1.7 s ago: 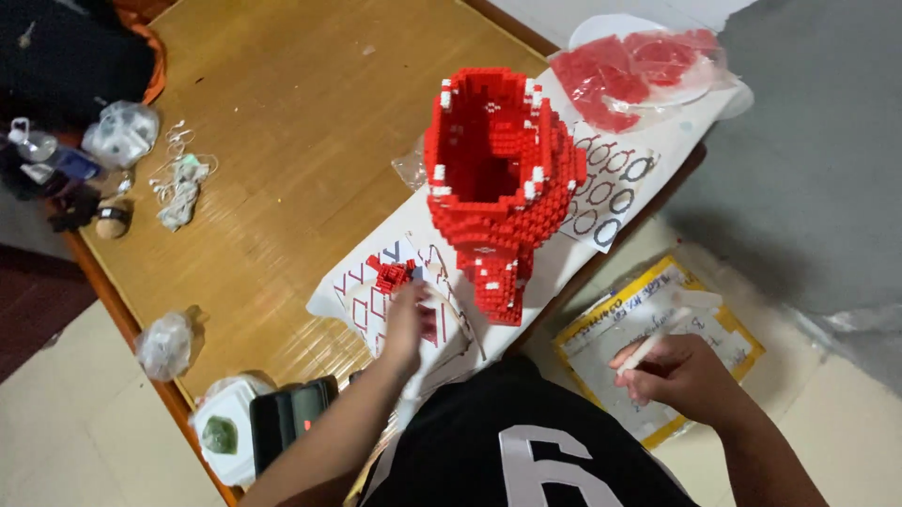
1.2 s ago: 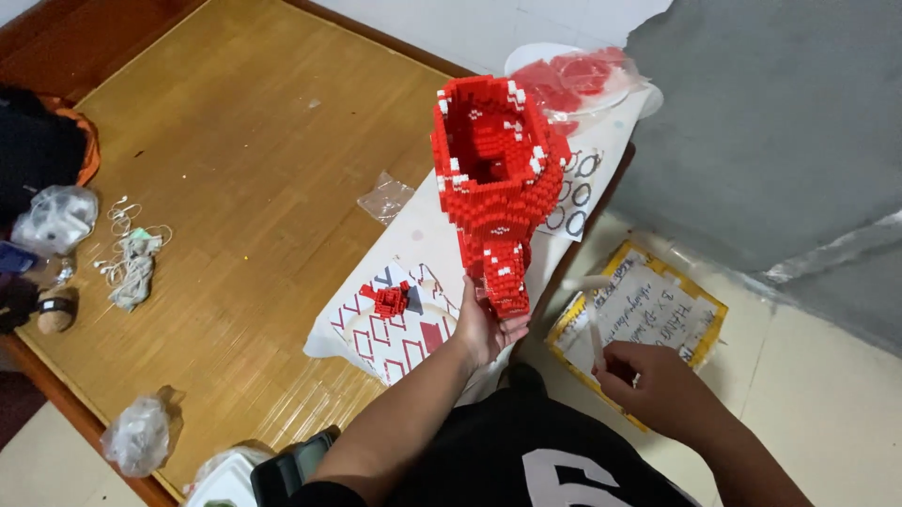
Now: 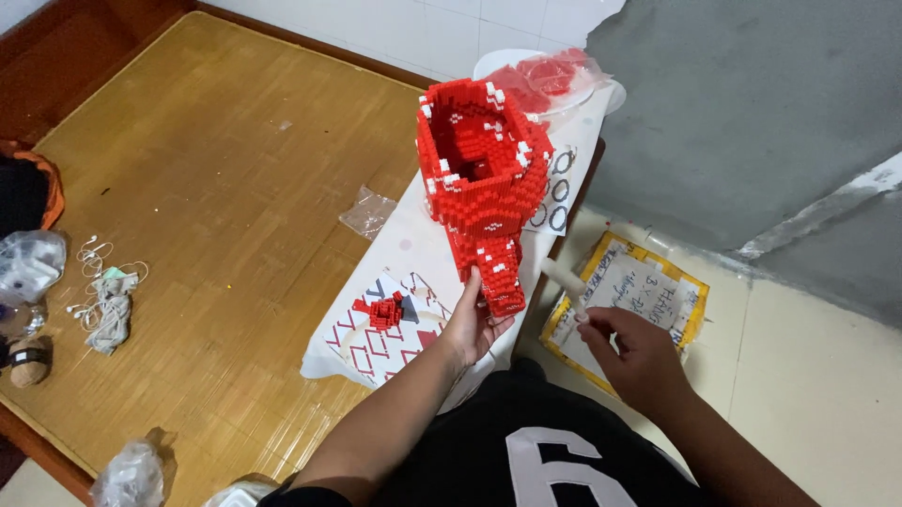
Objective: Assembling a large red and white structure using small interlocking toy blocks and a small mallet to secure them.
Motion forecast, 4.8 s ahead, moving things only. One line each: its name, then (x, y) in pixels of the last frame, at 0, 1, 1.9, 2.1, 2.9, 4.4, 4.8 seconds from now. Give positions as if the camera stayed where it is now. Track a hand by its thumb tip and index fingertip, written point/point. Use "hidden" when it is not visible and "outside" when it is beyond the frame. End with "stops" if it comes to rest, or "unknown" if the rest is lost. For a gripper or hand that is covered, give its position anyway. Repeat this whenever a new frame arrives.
small pale wooden mallet: (575, 299) (557, 283) (541, 259) (532, 266) (556, 258) (612, 178) (637, 164)
left hand: (472, 264)/(500, 284) (470, 263)/(497, 282) (467, 261)/(495, 283) (469, 261)/(496, 281) (468, 263)/(495, 282) (542, 235)/(435, 240) (514, 245)/(465, 229)
right hand: (588, 329)/(581, 323) (570, 321)/(573, 318) (574, 307)/(578, 312) (569, 313)/(574, 313) (591, 308)/(591, 305) (624, 221)/(609, 225) (648, 209)/(632, 212)

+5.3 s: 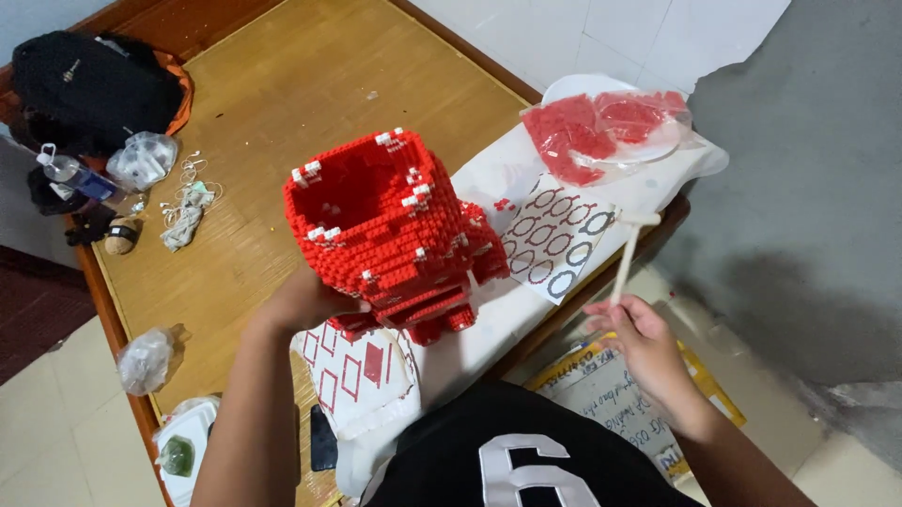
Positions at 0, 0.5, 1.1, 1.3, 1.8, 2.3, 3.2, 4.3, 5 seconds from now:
large red and white block figure: (392, 237) (391, 237) (399, 228) (401, 229) (407, 228) (408, 225) (405, 223) (396, 228) (407, 227)
small pale wooden mallet: (627, 256) (507, 168) (483, 248) (480, 257) (471, 321) (447, 334) (465, 321) (462, 371) (443, 312)
left hand: (361, 309)/(360, 261) (388, 301)/(360, 250) (366, 271)/(342, 210) (363, 286)/(330, 235) (472, 363)/(446, 323) (479, 362)/(463, 331) (477, 355)/(457, 327) (455, 362)/(464, 367) (470, 346)/(447, 314)
right hand: (619, 306)/(600, 305) (513, 214)/(498, 215) (515, 293)/(497, 303) (519, 303)/(502, 311) (546, 360)/(539, 348) (528, 349)/(530, 343) (545, 344)/(547, 337) (539, 378)/(539, 388) (523, 327)/(527, 336)

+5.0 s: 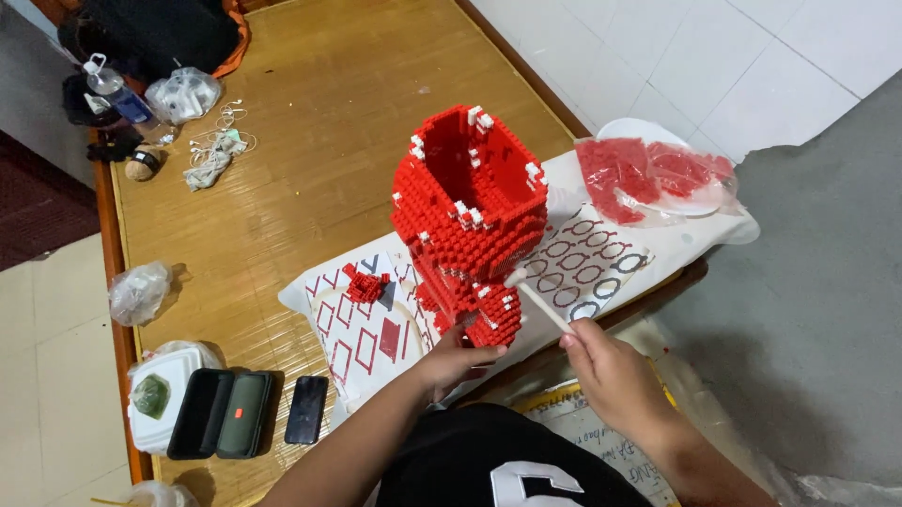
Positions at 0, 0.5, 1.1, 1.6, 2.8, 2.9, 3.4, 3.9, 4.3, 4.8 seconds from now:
large red and white block figure: (469, 218) (468, 218) (461, 220) (458, 227) (487, 231) (488, 230) (486, 232) (467, 228) stops
small pale wooden mallet: (543, 304) (550, 295) (557, 292) (597, 301) (569, 268) (569, 268) hidden hidden hidden hidden
left hand: (505, 350)/(478, 314) (504, 350)/(476, 314) (502, 352)/(488, 320) (481, 371)/(451, 332) (502, 253)/(504, 168) (505, 253)/(502, 174) (533, 242)/(502, 157) (332, 233)/(349, 183) (390, 262)/(397, 221) (404, 311)/(399, 248)
right hand: (566, 342)/(565, 353) (574, 342)/(571, 343) (570, 345)/(559, 344) (604, 330)/(587, 348) (532, 305)/(498, 327) (534, 298)/(496, 323) (567, 272)/(526, 297) (537, 301)/(561, 261) (546, 266)/(545, 240) (545, 284)/(550, 241)

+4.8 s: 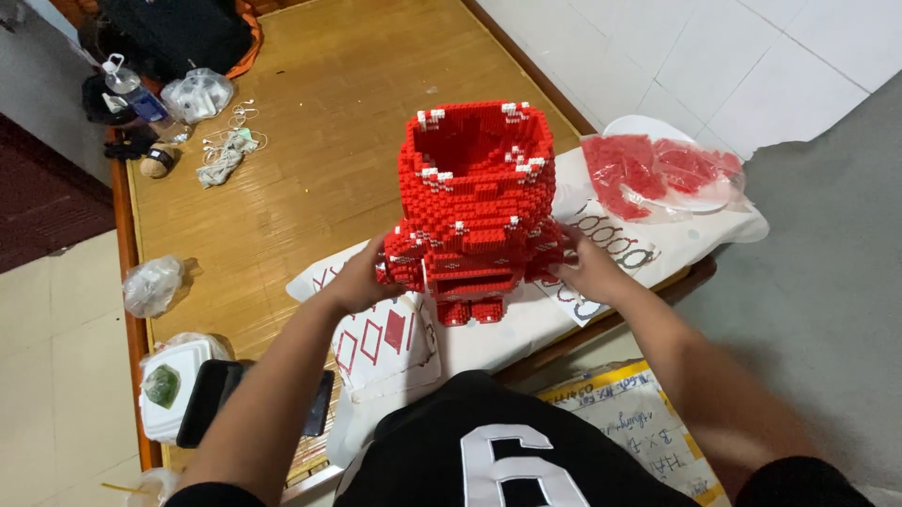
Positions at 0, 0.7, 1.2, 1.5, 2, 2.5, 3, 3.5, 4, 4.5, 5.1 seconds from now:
large red and white block figure: (475, 214) (477, 214) (476, 214) (474, 213) (475, 195) (479, 208) (482, 208) (486, 212) (496, 201) (486, 201) (462, 203)
small pale wooden mallet: hidden hidden hidden hidden hidden hidden hidden (565, 274) (557, 278) (613, 264) (583, 286)
left hand: (408, 295)/(404, 234) (406, 262)/(394, 209) (415, 267)/(411, 221) (414, 272)/(410, 225) (419, 144)/(406, 68) (486, 210)/(478, 90) (473, 176)/(451, 75) (525, 185)/(518, 96) (524, 182)/(514, 95) (534, 178)/(516, 94) (460, 222)/(442, 101)
right hand: (547, 269)/(553, 228) (552, 257)/(555, 208) (542, 257)/(545, 214) (537, 251)/(539, 210) (566, 228)/(579, 189) (521, 217)/(503, 166) (594, 227)/(621, 185) (578, 281)/(595, 277) (567, 298)/(581, 298) (619, 287)/(610, 290) (589, 320)/(572, 330)

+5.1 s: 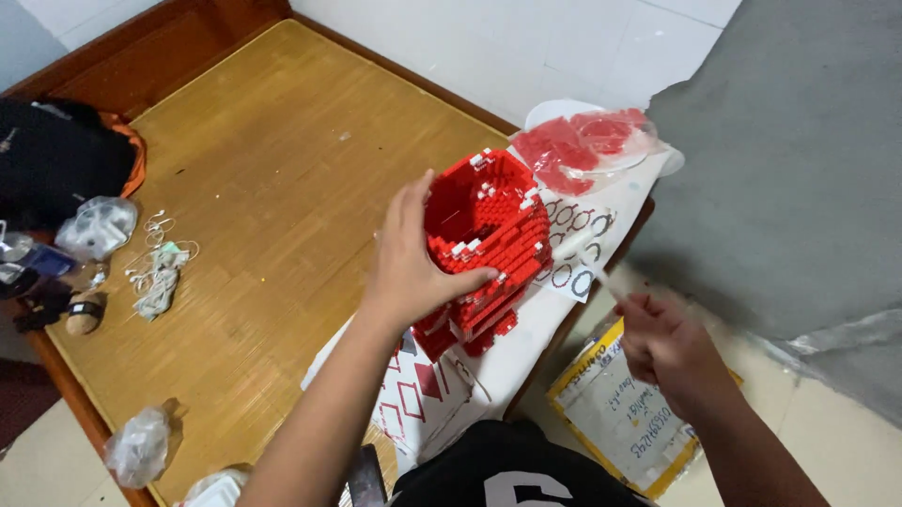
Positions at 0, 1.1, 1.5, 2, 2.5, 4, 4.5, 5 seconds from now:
large red and white block figure: (483, 253) (467, 266) (468, 265) (466, 263) (465, 263) (471, 259) (473, 260) (479, 247)
small pale wooden mallet: (603, 279) (564, 209) (603, 196) (577, 154) (477, 143) (560, 202) (588, 252) (592, 192)
left hand: (495, 273)/(433, 173) (485, 293)/(408, 191) (484, 293)/(408, 190) (484, 294)/(388, 186) (483, 291)/(411, 193) stops
right hand: (625, 307)/(613, 320) (590, 264)/(597, 263) (606, 259)/(601, 264) (593, 215)/(592, 228) (497, 185)/(503, 190) (580, 265)/(573, 264) (616, 295)/(606, 305) (614, 235)/(600, 243)

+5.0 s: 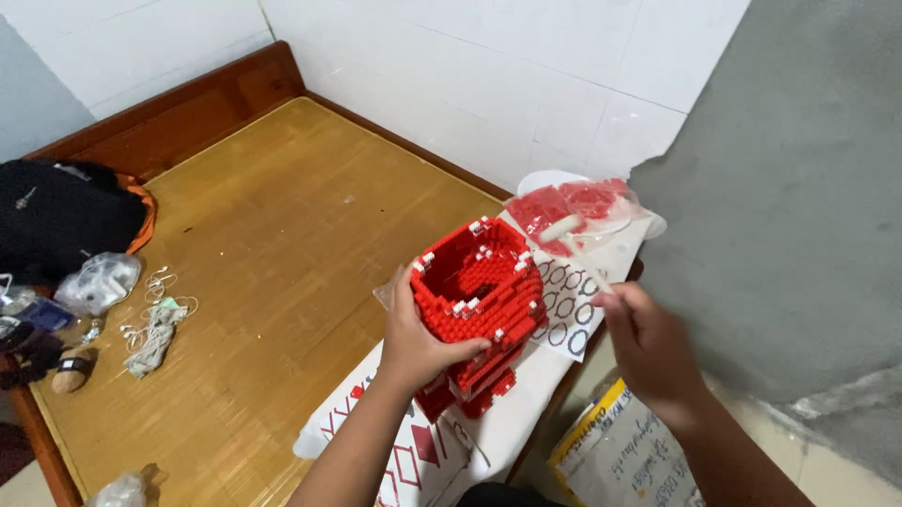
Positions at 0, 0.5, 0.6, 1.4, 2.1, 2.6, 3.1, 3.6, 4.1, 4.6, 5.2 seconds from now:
large red and white block figure: (479, 307) (483, 299) (480, 299) (467, 307) (465, 320) (467, 316) (469, 314) (479, 318) (492, 325) stops
small pale wooden mallet: (582, 258) (553, 234) (556, 197) (457, 222) (482, 263) (512, 293) (578, 316) (584, 325) (575, 339) (589, 389) (550, 374)
left hand: (487, 350)/(417, 262) (490, 339)/(421, 263) (490, 340)/(421, 265) (489, 339)/(433, 260) (484, 343)/(423, 262) (485, 341)/(420, 262) (484, 338)/(423, 260) (474, 351)/(401, 258) (506, 318)/(464, 206) (528, 290)/(460, 201) (525, 276)/(501, 210)
right hand: (604, 297)/(592, 305) (580, 269)/(578, 285) (577, 242)/(570, 253) (492, 257)/(489, 266) (514, 305)/(503, 308) (535, 343)/(524, 340) (596, 364)/(582, 361) (619, 369)/(602, 367) (608, 382)/(594, 375) (618, 421)/(610, 436) (563, 400)/(556, 392)

